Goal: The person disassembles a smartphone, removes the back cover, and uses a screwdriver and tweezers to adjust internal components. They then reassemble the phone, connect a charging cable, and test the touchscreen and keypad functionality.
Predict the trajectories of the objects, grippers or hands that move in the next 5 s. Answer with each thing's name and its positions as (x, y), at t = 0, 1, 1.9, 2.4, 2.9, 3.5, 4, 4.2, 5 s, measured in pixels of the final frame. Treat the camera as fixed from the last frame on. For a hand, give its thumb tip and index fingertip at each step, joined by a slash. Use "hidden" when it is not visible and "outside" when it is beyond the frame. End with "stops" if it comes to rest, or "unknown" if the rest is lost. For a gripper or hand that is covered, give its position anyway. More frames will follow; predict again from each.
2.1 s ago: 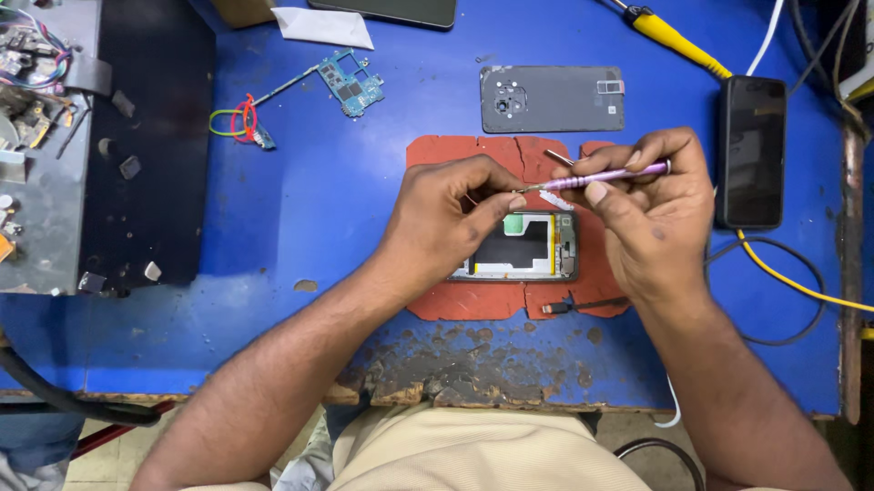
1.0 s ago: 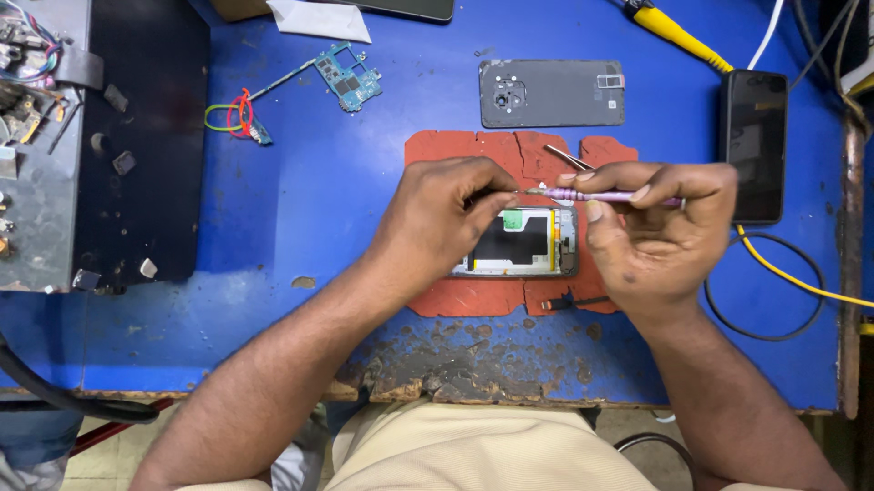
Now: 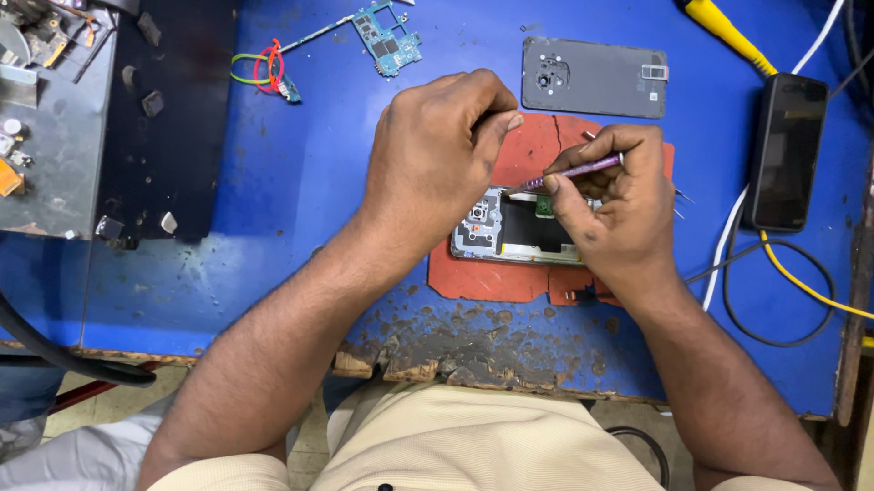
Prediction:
purple precision screwdriver: (571, 172) (546, 177) (525, 184) (540, 220) (526, 232) (553, 234) (544, 251) (542, 251) (550, 214)
left hand: (520, 114)/(503, 110) (455, 180)/(452, 169) (465, 259)/(456, 248) (466, 258)/(450, 248) (465, 257)/(451, 247) (464, 257)/(448, 244) (462, 256)/(448, 246) (463, 255)/(448, 247) (461, 264)/(451, 257)
right hand: (554, 177)/(594, 150) (527, 192)/(539, 161) (509, 194)/(520, 162) (523, 239)/(560, 201) (512, 249)/(539, 217) (536, 247)/(574, 216) (531, 255)/(559, 236) (525, 257)/(548, 235) (548, 222)/(571, 185)

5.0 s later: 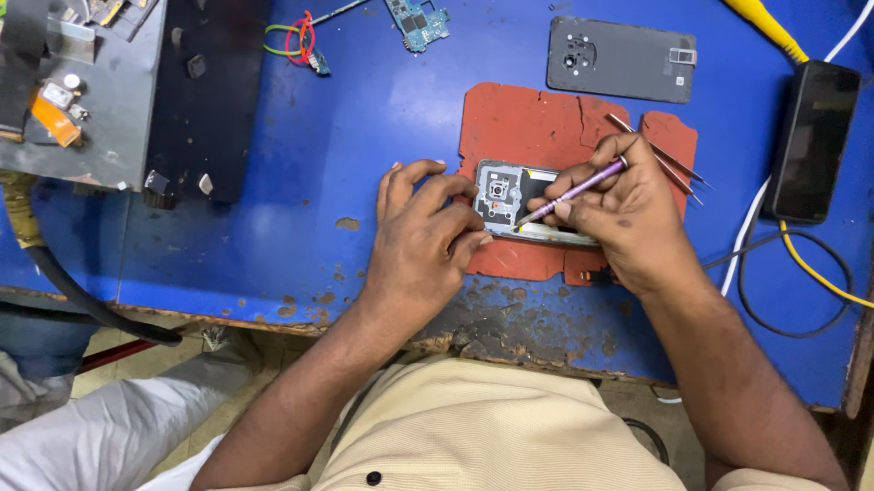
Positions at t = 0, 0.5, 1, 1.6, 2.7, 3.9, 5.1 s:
purple precision screwdriver: (572, 192) (569, 196) (571, 197) (573, 195) (582, 214) (577, 218) hidden
left hand: (481, 239)/(471, 232) (484, 241)/(472, 233) (483, 240)/(472, 232) (484, 240)/(472, 232) (492, 264)/(493, 256) (491, 234)/(486, 225) (491, 237)/(481, 229)
right hand: (570, 200)/(595, 162) (563, 207)/(592, 170) (567, 209)/(594, 169) (567, 209)/(598, 167) (560, 219)/(606, 193) (548, 224)/(591, 198) (525, 249)/(530, 226)

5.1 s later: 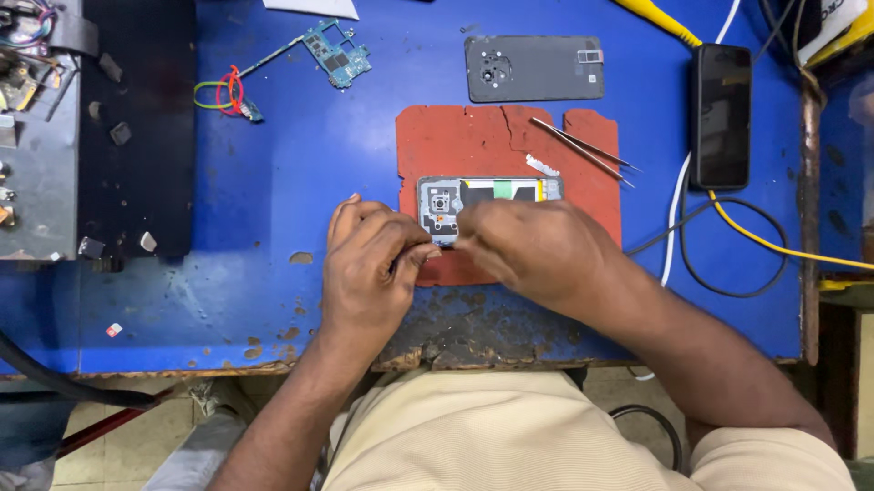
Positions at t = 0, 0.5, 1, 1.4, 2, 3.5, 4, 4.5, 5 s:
purple precision screwdriver: hidden hidden (491, 219) (501, 229) (493, 235) (496, 230) (492, 231) (479, 169) (459, 161)
right hand: (464, 255)/(463, 233) (470, 252)/(471, 223) (475, 238)/(488, 206) (486, 247)/(515, 211) (475, 247)/(499, 222) (483, 242)/(511, 214) (482, 244)/(510, 213) (472, 180)/(491, 147) (451, 171)/(460, 143)

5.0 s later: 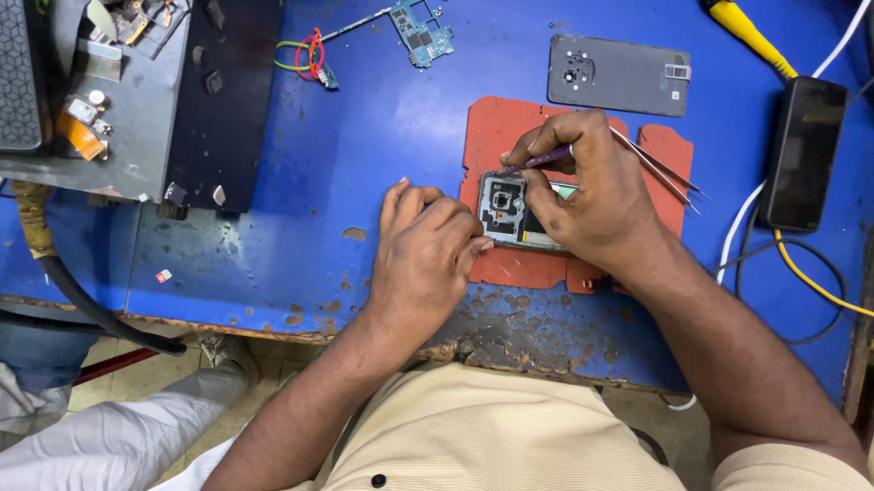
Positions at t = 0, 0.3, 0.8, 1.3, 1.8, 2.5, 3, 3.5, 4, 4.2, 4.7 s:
purple precision screwdriver: (539, 160) (533, 159) (532, 166) (520, 165) (540, 160) (570, 225) (559, 235) (557, 238) (522, 242) (519, 242) hidden
left hand: (486, 244)/(476, 234) (483, 243)/(476, 234) (471, 225)/(475, 218) (470, 228)/(475, 218) (483, 233)/(481, 227) (493, 246)/(467, 237) (480, 242)/(465, 238) (472, 242)/(465, 237) (482, 249)/(485, 173) stops
right hand: (527, 169)/(546, 142) (516, 170)/(537, 142) (514, 178)/(517, 148) (509, 182)/(513, 145) (507, 176)/(516, 141) (539, 240)/(575, 210) (527, 244)/(562, 221) (512, 248)/(549, 222) (513, 243)/(537, 223) (510, 238)/(533, 220) (497, 242)/(516, 213)

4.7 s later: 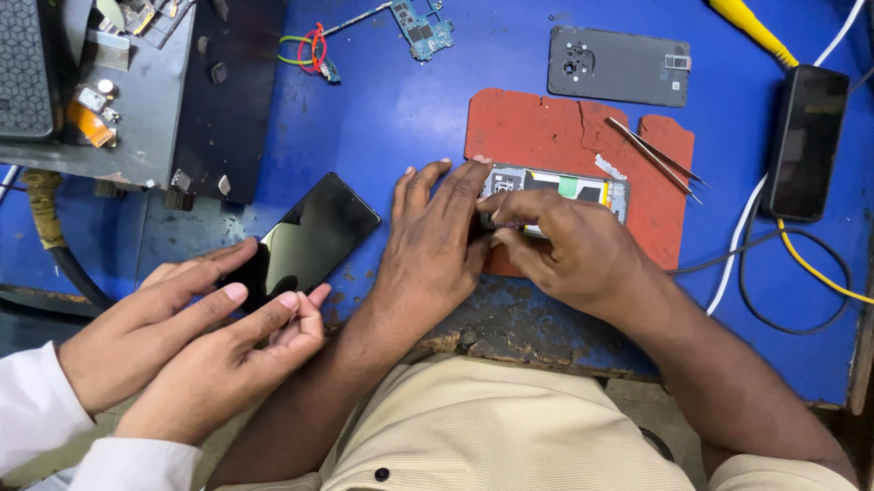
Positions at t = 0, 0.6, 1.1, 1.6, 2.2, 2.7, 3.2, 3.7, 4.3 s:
opened smartphone without back cover: (553, 205) (552, 208) (554, 211) (554, 211) (553, 212) (559, 219) (575, 157) (576, 181) (576, 188)
small SIM card tray: (677, 61) (677, 61) (677, 61) (677, 61) (677, 61) (677, 61) (650, 67) (658, 62) (666, 58)
left hand: (482, 238)/(483, 161) (477, 241)/(478, 161) (477, 247)/(479, 165) (474, 250)/(480, 162) (491, 245)/(485, 157) (512, 262)/(499, 176) (611, 208)/(591, 108) (573, 196)/(578, 171) (584, 206)/(581, 175)
right hand: (496, 234)/(514, 205) (492, 242)/(493, 217) (492, 242)/(496, 214) (492, 243)/(488, 217) (652, 199)/(660, 182) (682, 148)/(689, 133) (649, 78)/(669, 64) (697, 63)/(708, 47) (654, 61)/(675, 40)

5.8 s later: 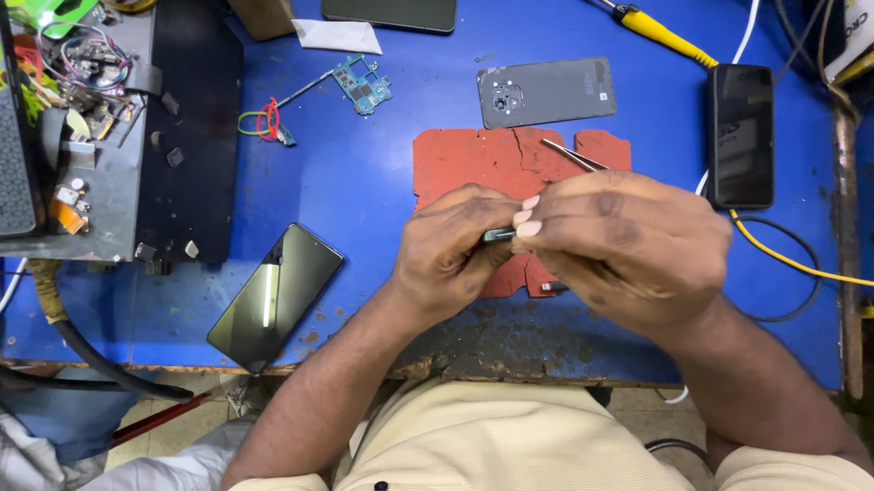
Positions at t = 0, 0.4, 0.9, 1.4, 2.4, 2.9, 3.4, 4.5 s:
opened smartphone without back cover: (503, 235) (502, 233) (500, 232) (503, 215) (499, 225) stops
small SIM card tray: hidden hidden hidden (599, 203) (509, 245) (516, 247) (507, 252) (554, 243)
left hand: (522, 239)/(527, 210) (529, 243)/(529, 210) (525, 243)/(526, 211) (530, 264)/(532, 231) (496, 236)/(523, 224) (505, 237)/(524, 225) (506, 241)/(526, 229) (531, 258)/(529, 222)
right hand: (515, 233)/(532, 220) (512, 236)/(532, 224) (517, 236)/(533, 221) (613, 200)/(652, 184) (522, 250)/(548, 234) (530, 252)/(562, 238) (517, 253)/(529, 244) (573, 230)/(585, 214)

